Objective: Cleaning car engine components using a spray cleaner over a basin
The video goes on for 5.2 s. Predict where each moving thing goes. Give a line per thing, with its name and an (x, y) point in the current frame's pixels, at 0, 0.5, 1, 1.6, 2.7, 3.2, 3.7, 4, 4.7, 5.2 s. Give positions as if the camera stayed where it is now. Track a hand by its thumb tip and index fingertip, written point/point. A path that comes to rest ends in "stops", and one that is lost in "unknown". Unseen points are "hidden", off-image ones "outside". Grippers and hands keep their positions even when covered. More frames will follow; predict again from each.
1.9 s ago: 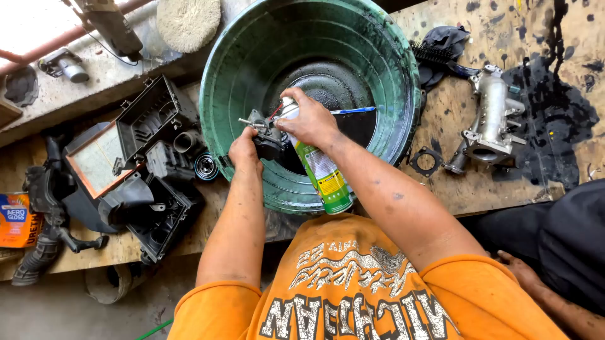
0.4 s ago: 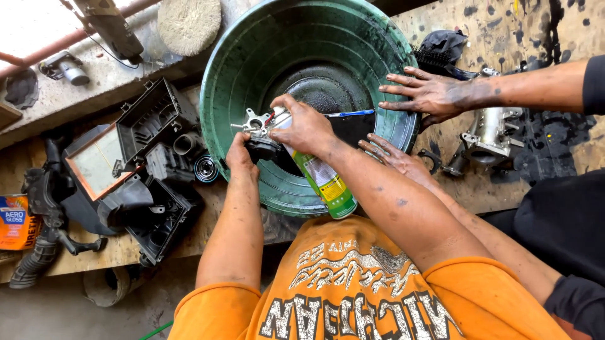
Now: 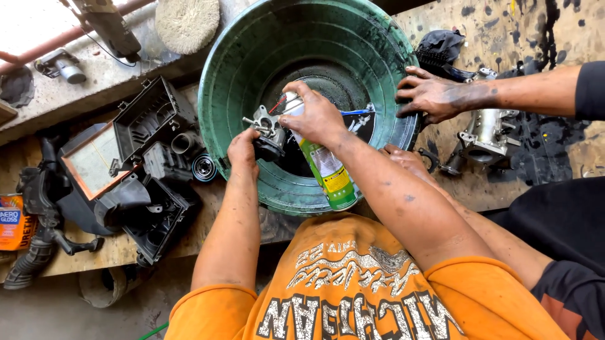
green aerosol spray can: (326, 165) (330, 171) (332, 175) (335, 182) (311, 177) (306, 166) stops
small metal valve with flange: (268, 132) (265, 131) (272, 127) (273, 133) (254, 124) (254, 125) stops
left hand: (258, 132)/(252, 132) (273, 138)/(255, 126) (277, 150)/(261, 125) (271, 164)/(270, 133) (252, 145)/(259, 129) (254, 147)/(262, 132) (257, 144)/(264, 133) (256, 144)/(262, 133) (258, 147)/(263, 135) (262, 146)/(266, 134)
right hand: (283, 117)/(286, 89) (285, 124)/(289, 96) (288, 121)/(294, 96) (285, 137)/(292, 108) (268, 127)/(277, 98) (257, 122)/(267, 97) (259, 118)/(267, 94) (258, 119)/(265, 94) (262, 119)/(268, 93) (259, 124)/(266, 99)

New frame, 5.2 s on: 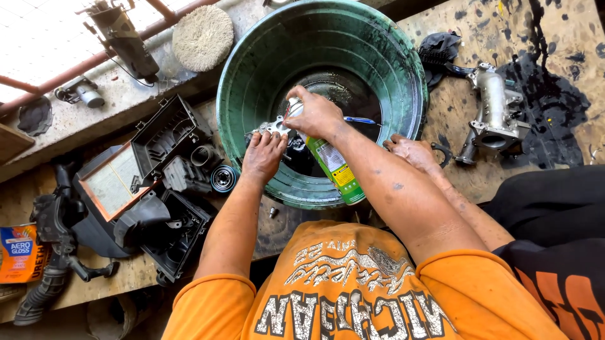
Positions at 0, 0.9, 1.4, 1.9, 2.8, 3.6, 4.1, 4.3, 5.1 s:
green aerosol spray can: (333, 161) (341, 163) (332, 156) (339, 161) (352, 162) (354, 170) (338, 158) (337, 163) (367, 155)
small metal valve with flange: (272, 132) (279, 129) (275, 128) (278, 126) (273, 130) (285, 135) (276, 132) (273, 130) (258, 156)
left hand: (281, 149)/(285, 136) (276, 148)/(285, 136) (277, 149)/(283, 133) (283, 147)/(265, 127) (258, 135)/(257, 127) (271, 134)/(269, 128) (265, 130)/(260, 132) (268, 132)/(255, 128) (244, 173)/(236, 156)
right hand: (284, 121)/(288, 99) (297, 115)/(301, 91) (287, 116)/(292, 91) (297, 114)/(302, 89) (315, 118)/(323, 87) (313, 133)/(318, 103) (298, 119)/(303, 92) (295, 126)/(298, 100) (348, 135)/(363, 101)

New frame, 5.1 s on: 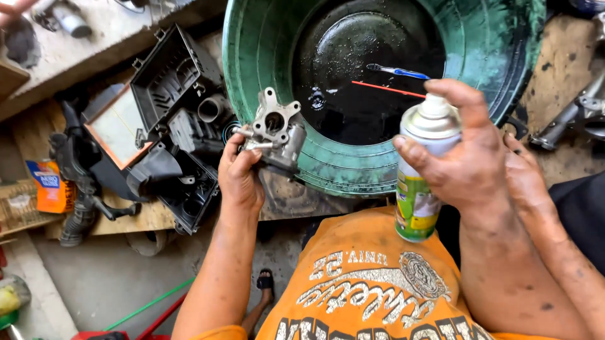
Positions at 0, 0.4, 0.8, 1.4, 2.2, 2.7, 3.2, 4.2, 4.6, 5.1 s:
green aerosol spray can: (423, 175) (433, 180) (380, 202) (421, 201) (405, 167) (391, 152) (398, 148) (408, 172) (402, 166) (403, 159)
small metal valve with flange: (275, 132) (279, 156) (264, 156) (295, 162) (311, 91) (305, 68) (325, 81) (327, 97) (333, 87) (329, 87)
left hand: (257, 155)/(247, 130) (246, 175)/(258, 139) (224, 160)/(260, 131) (257, 168)/(274, 151) (310, 95)/(294, 88) (320, 91)/(293, 68) (327, 106)/(315, 63) (332, 118)/(343, 114) (340, 111)/(348, 105) (327, 107)/(337, 99)
right hand: (400, 141)/(433, 90) (432, 164)/(458, 119) (386, 182)/(426, 132) (420, 192)/(462, 146) (355, 116)/(363, 68) (343, 101)/(350, 58) (350, 101)/(358, 57) (345, 129)/(347, 85) (344, 113)/(350, 70) (346, 106)/(357, 66)

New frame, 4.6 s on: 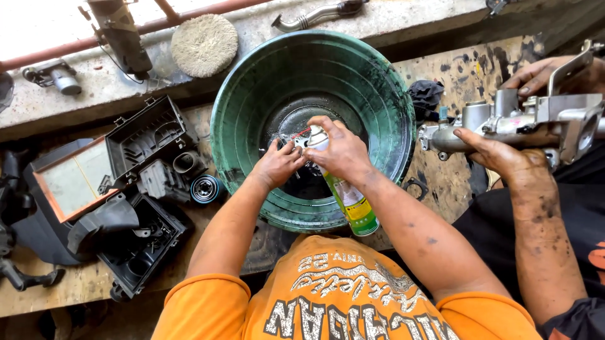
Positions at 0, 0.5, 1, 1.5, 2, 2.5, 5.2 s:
green aerosol spray can: (346, 192) (346, 188) (348, 178) (340, 180) (347, 186) (357, 181) hidden
small metal valve with flange: (293, 144) (290, 143) (280, 136) (282, 137) (283, 141) (272, 139) (92, 64)
left hand: (297, 161)/(304, 157) (288, 158)/(296, 151) (281, 151)/(288, 143) (282, 161)/(269, 136) (278, 146)/(261, 138) (281, 154)/(264, 136) (115, 66)/(109, 58)
right hand: (304, 151)/(308, 125) (306, 149)/(313, 124) (307, 141)/(316, 119) (299, 145)/(304, 118) (310, 151)/(315, 122) (346, 144)/(366, 114) unknown

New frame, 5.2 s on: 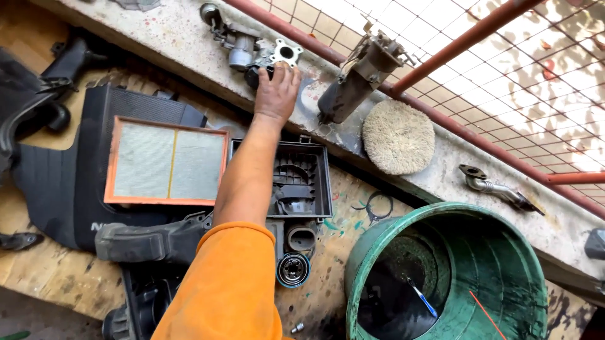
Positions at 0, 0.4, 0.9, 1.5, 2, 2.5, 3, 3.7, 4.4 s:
long aluminium intake manifold cover: hidden outside outside outside outside outside outside outside (521, 280)
left hand: (295, 81)/(297, 70) (292, 108)/(287, 67) (414, 300)/(427, 277) outside outside outside outside/(578, 330) outside/(564, 325) outside/(571, 324)

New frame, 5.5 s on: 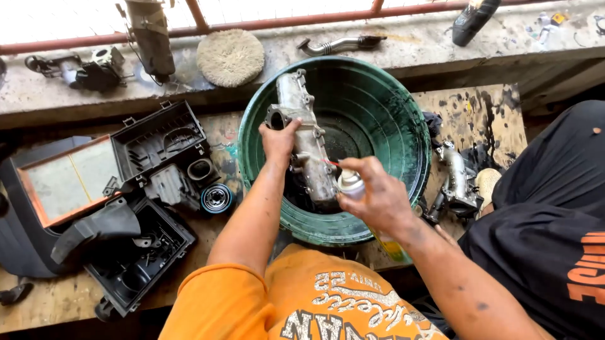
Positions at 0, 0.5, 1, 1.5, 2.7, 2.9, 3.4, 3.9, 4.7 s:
green aerosol spray can: (371, 215) (383, 180) (389, 192) (373, 198) (380, 201) (384, 198) (358, 215) (359, 208) (368, 203)
long aluminium intake manifold cover: (306, 137) (331, 139) (352, 134) (360, 140) (342, 137) (339, 134) (328, 120) (323, 125) (318, 127)
left hand: (299, 120)/(268, 123) (322, 124)/(294, 114) (339, 137)/(306, 103) (345, 145)/(314, 115) (330, 137)/(301, 117) (315, 125)/(291, 119) (273, 103)/(290, 115) (273, 108)/(286, 120) (281, 118)/(298, 128)
right hand: (336, 199)/(341, 165) (354, 164)/(363, 132) (360, 177)/(369, 141) (345, 180)/(354, 149) (354, 177)/(367, 146) (362, 171)/(381, 140) (343, 218)/(348, 186) (343, 208)/(346, 175) (347, 203)/(346, 167)

